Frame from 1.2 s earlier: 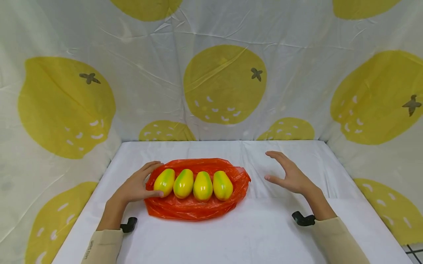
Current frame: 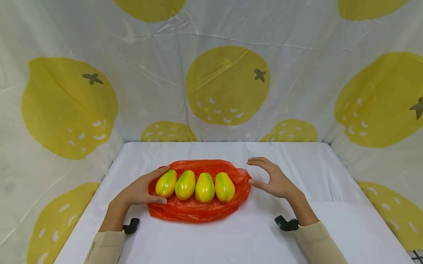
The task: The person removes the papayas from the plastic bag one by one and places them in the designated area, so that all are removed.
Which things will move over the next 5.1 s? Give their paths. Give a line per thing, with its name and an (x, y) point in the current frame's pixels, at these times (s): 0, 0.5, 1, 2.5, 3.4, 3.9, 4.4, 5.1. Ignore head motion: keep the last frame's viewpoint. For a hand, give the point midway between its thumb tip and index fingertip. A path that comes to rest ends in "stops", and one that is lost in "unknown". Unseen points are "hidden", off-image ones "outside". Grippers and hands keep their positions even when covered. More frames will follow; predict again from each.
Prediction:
yellow-green papaya: (225, 187) (225, 187) (225, 187) (224, 188) (235, 180) (245, 176) (256, 174) (259, 179)
right hand: (244, 174) (234, 178) (225, 182) (218, 187) (229, 180) (240, 175) (251, 175) (255, 178)

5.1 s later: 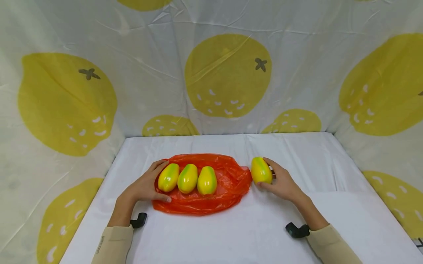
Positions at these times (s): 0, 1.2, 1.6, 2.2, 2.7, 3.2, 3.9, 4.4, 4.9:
right hand: (257, 171) (250, 175) (254, 172) (250, 167) (243, 166) (230, 167) (214, 173) (211, 176) (207, 180)

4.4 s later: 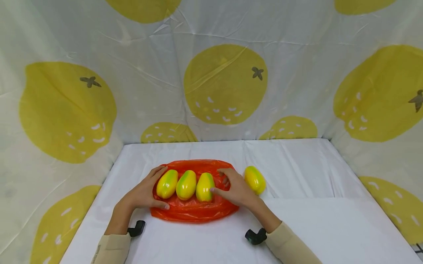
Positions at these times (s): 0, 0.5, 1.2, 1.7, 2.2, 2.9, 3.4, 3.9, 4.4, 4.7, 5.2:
yellow-green papaya: (205, 187) (205, 187) (206, 187) (209, 187) (213, 185) (218, 182) (226, 177) (239, 171) (249, 172) (253, 170) (266, 169)
right hand: (210, 181) (206, 186) (200, 186) (203, 186) (206, 185) (211, 181) (220, 176) (235, 170) (244, 170) (249, 168) (261, 166)

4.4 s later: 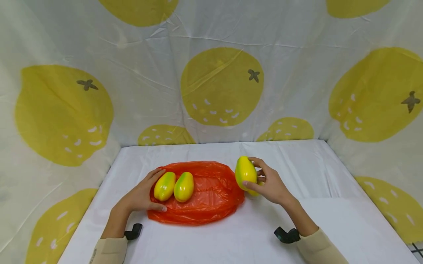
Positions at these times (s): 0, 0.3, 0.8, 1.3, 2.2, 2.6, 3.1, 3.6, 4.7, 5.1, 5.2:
yellow-green papaya: (246, 173) (249, 171) (263, 170) (271, 172) (271, 176) (270, 179) stops
right hand: (241, 171) (245, 169) (258, 167) (267, 169) (267, 173) (266, 175) (267, 177) (266, 176) (270, 172) stops

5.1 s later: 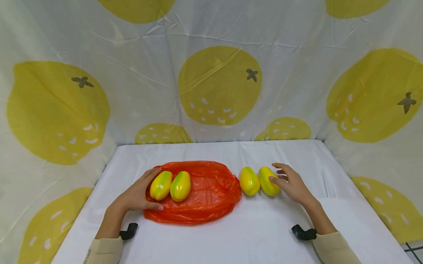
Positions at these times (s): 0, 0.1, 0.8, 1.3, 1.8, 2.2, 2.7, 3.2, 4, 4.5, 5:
right hand: (267, 171) (267, 171) (260, 166) (253, 168) (243, 169) (237, 169) (224, 172) (215, 173) (201, 177) (195, 178) (191, 179)

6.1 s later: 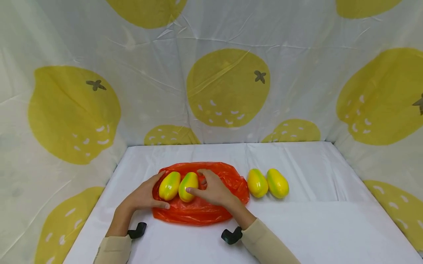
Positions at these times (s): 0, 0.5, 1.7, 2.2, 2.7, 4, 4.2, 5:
yellow-green papaya: (188, 187) (189, 186) (201, 184) (209, 183) (218, 183) (249, 176) (256, 174) (279, 171)
right hand: (188, 181) (182, 183) (193, 183) (202, 182) (210, 182) (242, 175) (248, 173) (273, 168)

